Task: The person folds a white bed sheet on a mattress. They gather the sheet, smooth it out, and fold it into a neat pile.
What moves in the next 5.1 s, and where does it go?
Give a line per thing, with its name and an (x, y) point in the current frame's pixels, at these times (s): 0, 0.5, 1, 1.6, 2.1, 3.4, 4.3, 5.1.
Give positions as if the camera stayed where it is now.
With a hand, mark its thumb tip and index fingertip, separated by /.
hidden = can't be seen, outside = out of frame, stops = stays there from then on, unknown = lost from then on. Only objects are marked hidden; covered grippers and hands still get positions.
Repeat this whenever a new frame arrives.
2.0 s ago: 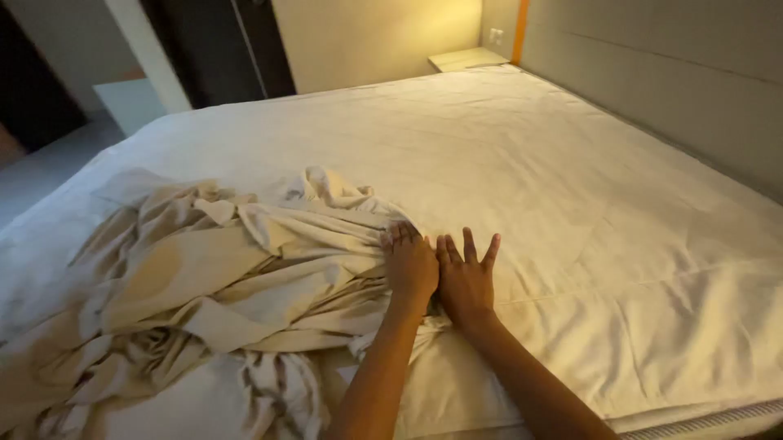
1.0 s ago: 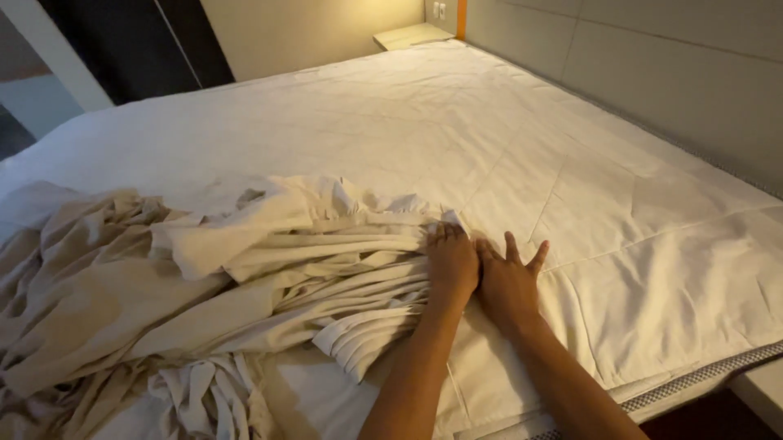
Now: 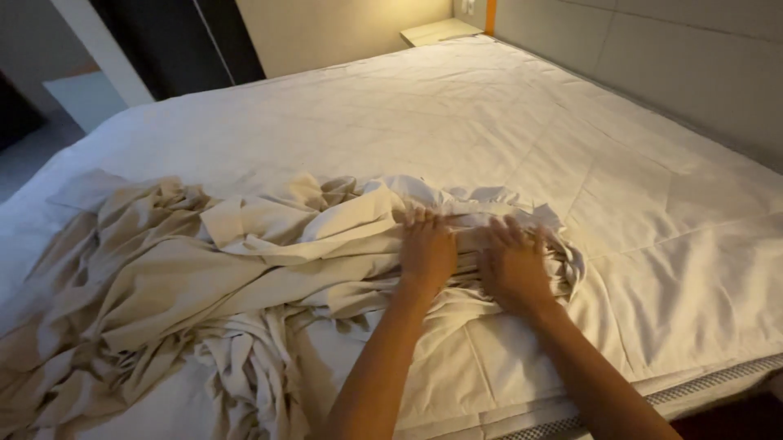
cream-white fitted bed sheet: (263, 275) (260, 275) (251, 296) (239, 306) (243, 307) (256, 299) (271, 288) (283, 279)
left hand: (454, 233)/(438, 213) (439, 255)/(425, 237) (441, 286)/(426, 265) (451, 337)/(431, 299) (432, 287)/(414, 247) (385, 233)/(372, 230) (403, 222)/(397, 227) (409, 223)/(403, 215)
right hand: (483, 256)/(488, 229) (449, 271)/(450, 249) (454, 308)/(451, 278) (466, 363)/(461, 318) (464, 265)/(457, 235) (482, 213)/(474, 203) (507, 212)/(509, 197) (497, 216)/(498, 205)

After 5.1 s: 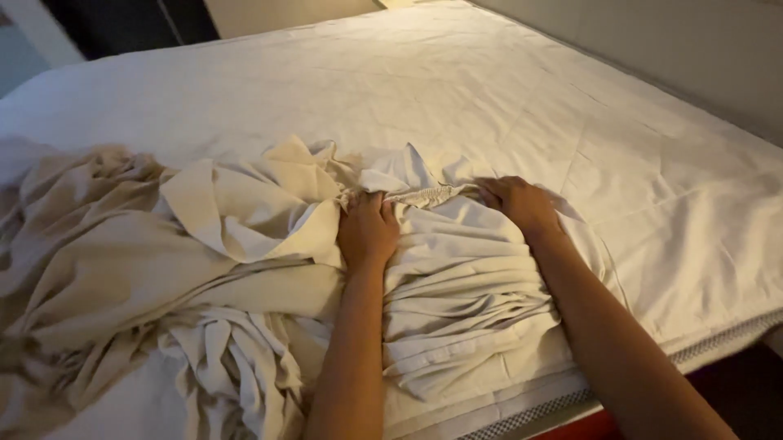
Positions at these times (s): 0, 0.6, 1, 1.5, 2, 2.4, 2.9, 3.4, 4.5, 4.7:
cream-white fitted bed sheet: (251, 269) (273, 261) (256, 263) (252, 261) (252, 262) (261, 252) (318, 247) (364, 220) (415, 236) (425, 231)
left hand: (388, 202)/(382, 194) (386, 203)/(380, 191) (379, 204)/(374, 192) (374, 205)/(369, 194) (380, 205)/(368, 189) (380, 205)/(368, 183) (441, 174)/(428, 162) (471, 176)/(459, 165) (540, 160)/(524, 150) (554, 160)/(537, 148)
right hand: (480, 192)/(480, 181) (474, 185)/(475, 172) (474, 194)/(470, 182) (471, 199)/(466, 188) (466, 194)/(463, 172) (452, 199)/(445, 183) (515, 191)/(508, 173) (521, 202)/(514, 185) (601, 192)/(597, 181) (609, 195)/(606, 184)

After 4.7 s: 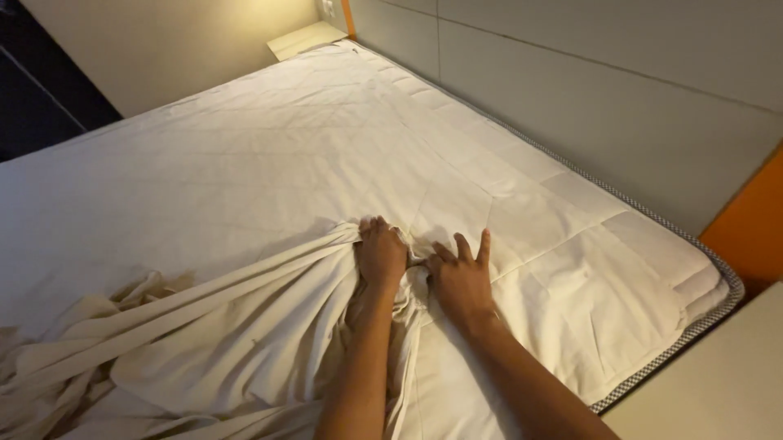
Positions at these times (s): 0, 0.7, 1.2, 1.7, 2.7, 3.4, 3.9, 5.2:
cream-white fitted bed sheet: (232, 357) (239, 368) (173, 398) (202, 382) (256, 365) (292, 339) (309, 329) (374, 299)
left hand: (394, 230)/(379, 218) (406, 255)/(403, 229) (377, 289)/(361, 258) (390, 279)/(384, 252) (422, 244)/(384, 230) (439, 232)/(412, 213) (452, 223)/(428, 203) (517, 199)/(487, 180)
right hand: (434, 275)/(432, 261) (426, 299)/(414, 265) (402, 323)/(390, 300) (421, 337)/(410, 314) (443, 296)/(448, 257) (450, 274)/(468, 241) (462, 270)/(479, 236) (523, 243)/(537, 210)

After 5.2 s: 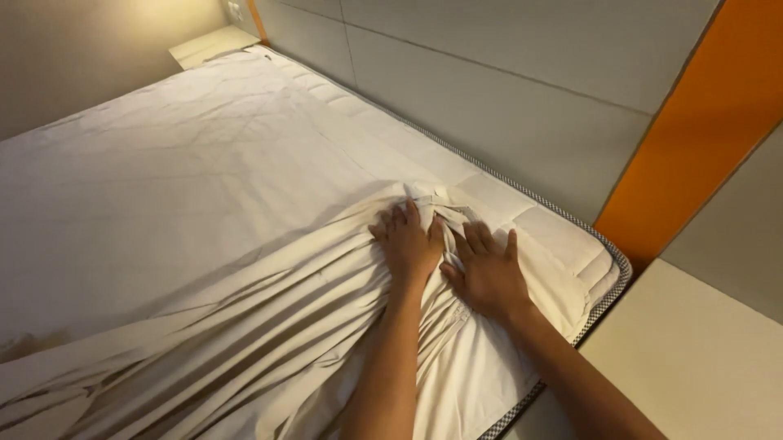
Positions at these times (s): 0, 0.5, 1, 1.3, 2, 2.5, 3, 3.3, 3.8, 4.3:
cream-white fitted bed sheet: (288, 348) (201, 403) outside outside outside outside outside (174, 428) (184, 436) (158, 437)
left hand: (437, 219)/(406, 200) (372, 273)/(366, 248) (310, 374)/(320, 343) (331, 425)/(313, 366) outside/(351, 395) outside/(454, 381) (523, 431)/(510, 358) (573, 416)/(563, 358) (562, 393)/(544, 329) (393, 304)/(374, 278)
right hand: (444, 267)/(457, 230) (425, 315)/(415, 294) (332, 391)/(352, 360) (347, 410)/(366, 356) (377, 413)/(375, 379) (477, 421)/(465, 386) (524, 411)/(516, 361) (578, 391)/(574, 360) (568, 371)/(570, 326) (422, 308)/(426, 266)

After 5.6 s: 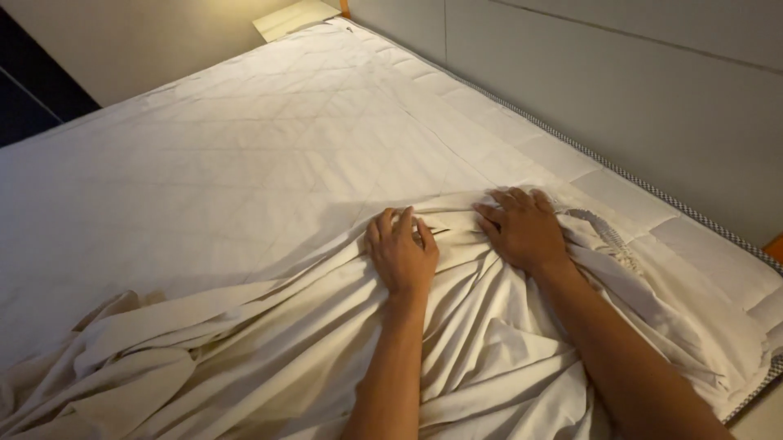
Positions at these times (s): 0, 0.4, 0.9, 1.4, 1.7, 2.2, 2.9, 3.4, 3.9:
cream-white fitted bed sheet: (343, 348) (347, 350) (352, 349) (345, 349) (353, 339) (388, 319) (457, 299) (428, 318) (372, 334)
left hand: (420, 221)/(411, 210) (426, 231)/(399, 212) (415, 224)/(391, 217) (431, 226)/(394, 215) (421, 216)/(404, 211) (455, 184)/(440, 189) (554, 170)/(536, 161) (565, 225)/(553, 210) (574, 298)/(550, 260)
right hand: (480, 221)/(478, 205) (480, 226)/(479, 206) (482, 222)/(485, 211) (480, 225)/(475, 204) (478, 221)/(473, 209) (512, 196)/(511, 189) (621, 175)/(619, 156) (605, 250)/(609, 224) (621, 288)/(637, 252)

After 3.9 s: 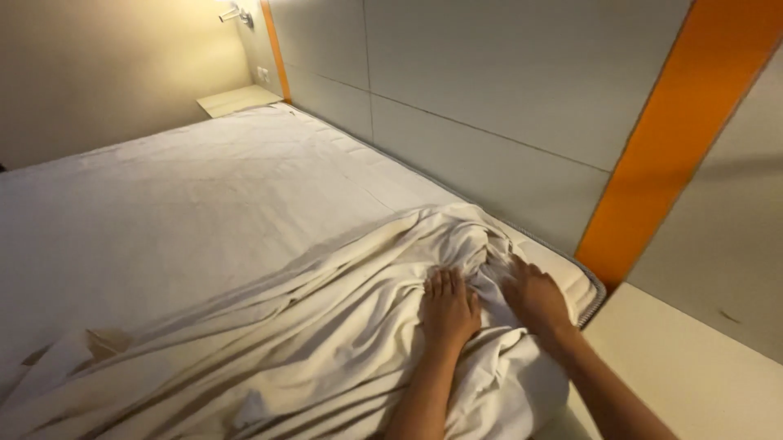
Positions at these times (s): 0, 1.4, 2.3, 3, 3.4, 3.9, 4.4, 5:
cream-white fitted bed sheet: (312, 348) (337, 322) (415, 294) (257, 364) (99, 422) (74, 439) (86, 433) outside
left hand: (476, 295)/(456, 268) (497, 261)/(475, 238) (607, 245)/(589, 226) (421, 305)/(415, 286) (281, 351)/(275, 338) (282, 359)/(272, 340) (287, 362)/(276, 338) (292, 388)/(278, 363)
right hand: (506, 282)/(514, 256) (500, 288)/(504, 261) (626, 274)/(624, 251) (452, 315)/(451, 293) (350, 335)/(373, 295) (351, 331)/(366, 296) (359, 318)/(367, 293) (361, 317)/(370, 294)

